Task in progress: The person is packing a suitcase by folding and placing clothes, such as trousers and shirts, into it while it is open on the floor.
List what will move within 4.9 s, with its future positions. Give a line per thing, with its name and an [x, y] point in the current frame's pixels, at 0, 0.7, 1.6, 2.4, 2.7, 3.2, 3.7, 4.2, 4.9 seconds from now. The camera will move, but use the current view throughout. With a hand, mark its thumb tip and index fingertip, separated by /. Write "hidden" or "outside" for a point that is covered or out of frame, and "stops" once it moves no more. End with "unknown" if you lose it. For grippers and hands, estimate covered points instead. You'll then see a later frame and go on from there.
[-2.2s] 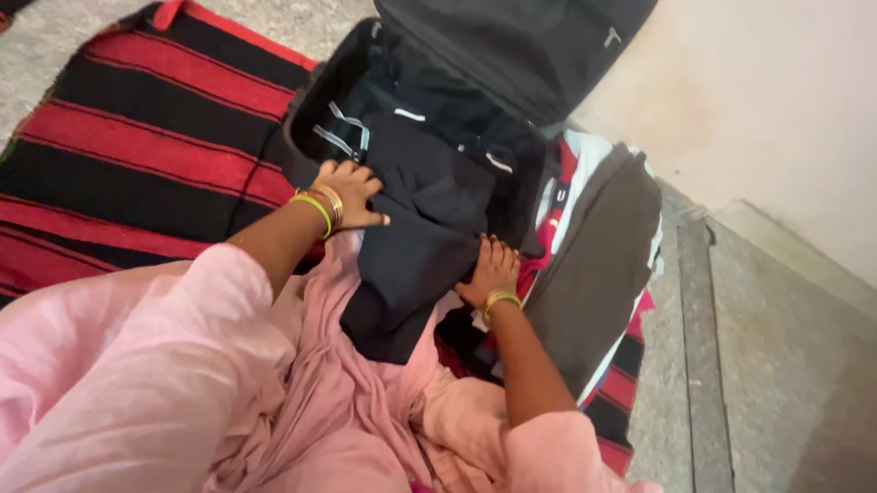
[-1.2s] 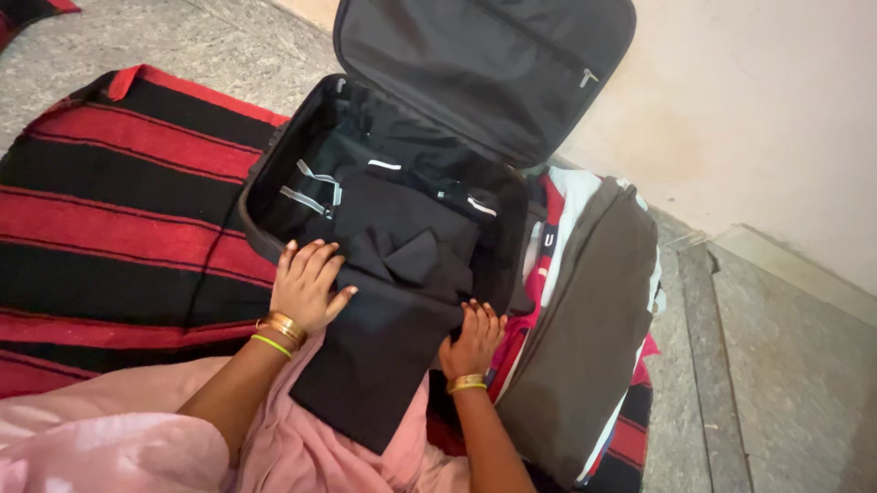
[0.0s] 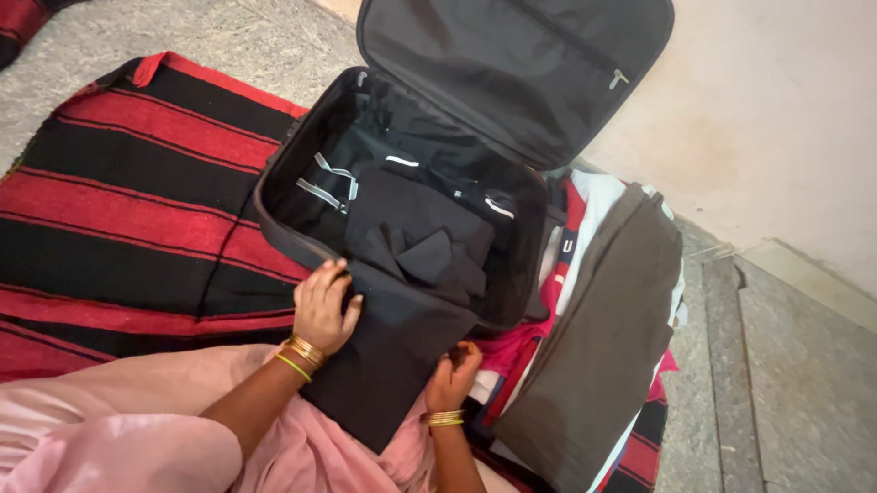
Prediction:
left hand: [359, 294]/[348, 273] [364, 292]/[343, 278] [371, 288]/[355, 274] [355, 290]/[345, 278] [362, 285]/[346, 274] [367, 287]/[361, 277] [368, 282]/[370, 276] [308, 237]/[302, 233] [348, 293]/[344, 282]
right hand: [449, 357]/[461, 343] [424, 351]/[430, 341] [416, 354]/[423, 343] [419, 352]/[430, 339] [422, 351]/[431, 339] [421, 351]/[429, 342] [420, 352]/[430, 341] [419, 352]/[428, 343] [440, 352]/[438, 353]

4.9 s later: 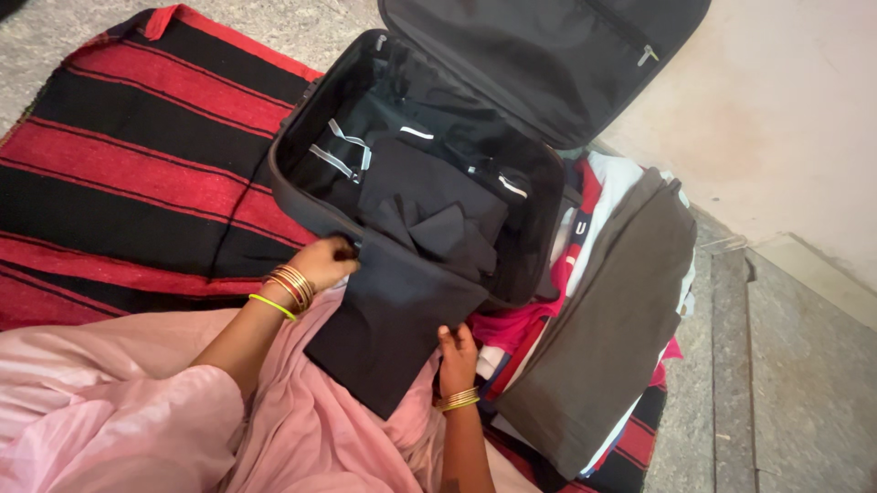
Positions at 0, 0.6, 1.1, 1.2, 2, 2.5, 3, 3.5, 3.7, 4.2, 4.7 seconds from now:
black trousers: [408, 271] [410, 274] [411, 276] [413, 275] [437, 246] [437, 246] [437, 228] [435, 220] stops
left hand: [357, 264]/[353, 253] [366, 283]/[346, 268] [364, 296]/[346, 287] [370, 282]/[355, 279] [383, 299]/[378, 274] [382, 271]/[375, 279] [397, 264]/[412, 231] [367, 260]/[384, 226] [367, 258]/[382, 220] [380, 275]/[381, 228] [380, 254]/[385, 228]
right hand: [446, 329]/[443, 331] [427, 341]/[432, 324] [429, 367]/[423, 357] [442, 363]/[439, 353] [467, 338]/[488, 315] [461, 329]/[463, 323] [468, 308]/[484, 285] [443, 300]/[470, 272] [439, 303]/[469, 271] [450, 299]/[460, 278] [471, 294]/[472, 281]

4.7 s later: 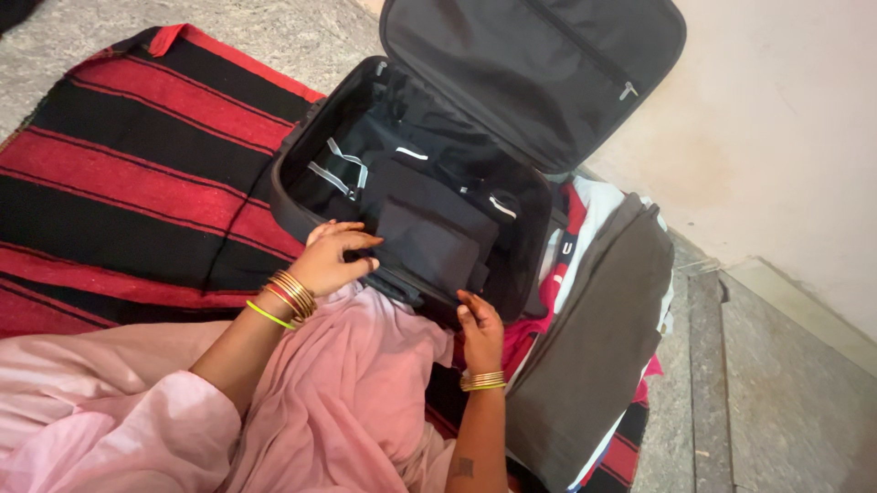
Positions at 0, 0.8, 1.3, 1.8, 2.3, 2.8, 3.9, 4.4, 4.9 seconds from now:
black trousers: [429, 234] [418, 260] [415, 264] [423, 257] [427, 243] [431, 224] stops
left hand: [374, 266]/[379, 241] [340, 317]/[348, 304] [335, 316]/[344, 290] [355, 289]/[370, 277] [374, 283]/[390, 239] [387, 245]/[398, 216] [390, 253]/[374, 248] [387, 240]/[392, 231] [393, 238]/[388, 230]
right hand: [461, 307]/[463, 294] [428, 357]/[439, 350] [416, 361]/[419, 355] [439, 350]/[446, 343] [416, 355]/[454, 316] [455, 296]/[466, 275] [439, 281]/[461, 279] [445, 278]/[446, 268] [447, 275]/[454, 274]

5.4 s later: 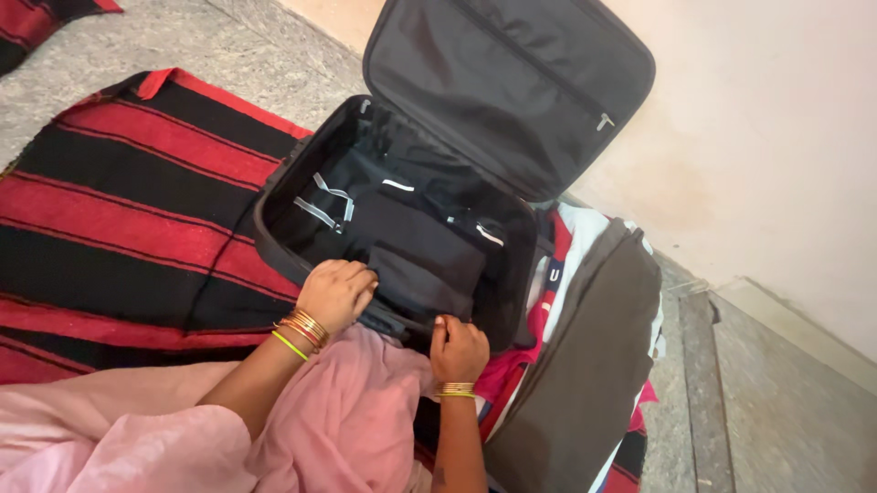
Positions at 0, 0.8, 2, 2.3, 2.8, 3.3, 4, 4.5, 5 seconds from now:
black trousers: [417, 263] [410, 272] [400, 304] stops
left hand: [374, 287]/[369, 285] [361, 306]/[366, 298] [346, 393]/[323, 379] [347, 354]/[349, 347] [349, 360]/[344, 357] [344, 347]/[345, 346] [329, 353]/[337, 355] [325, 388]/[328, 381] [352, 345]/[360, 338]
right hand: [440, 318]/[442, 320] [423, 359]/[442, 330] [369, 435]/[386, 433] [400, 414]/[397, 401] [416, 387]/[411, 388] [423, 391]/[421, 382] [417, 390]/[418, 381] [404, 419]/[401, 416] [423, 385]/[426, 374]

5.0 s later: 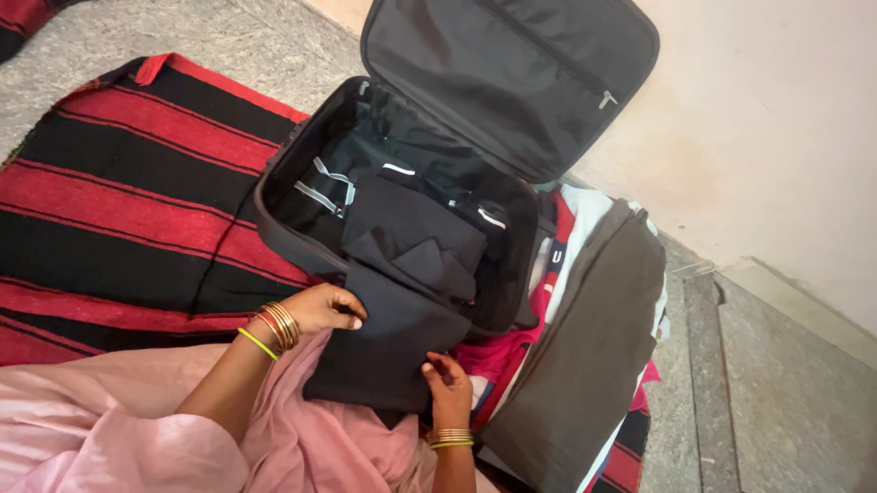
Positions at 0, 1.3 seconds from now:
left hand: [356, 327]/[364, 320] [343, 336]/[339, 332]
right hand: [426, 366]/[430, 356] [417, 371]/[413, 368]

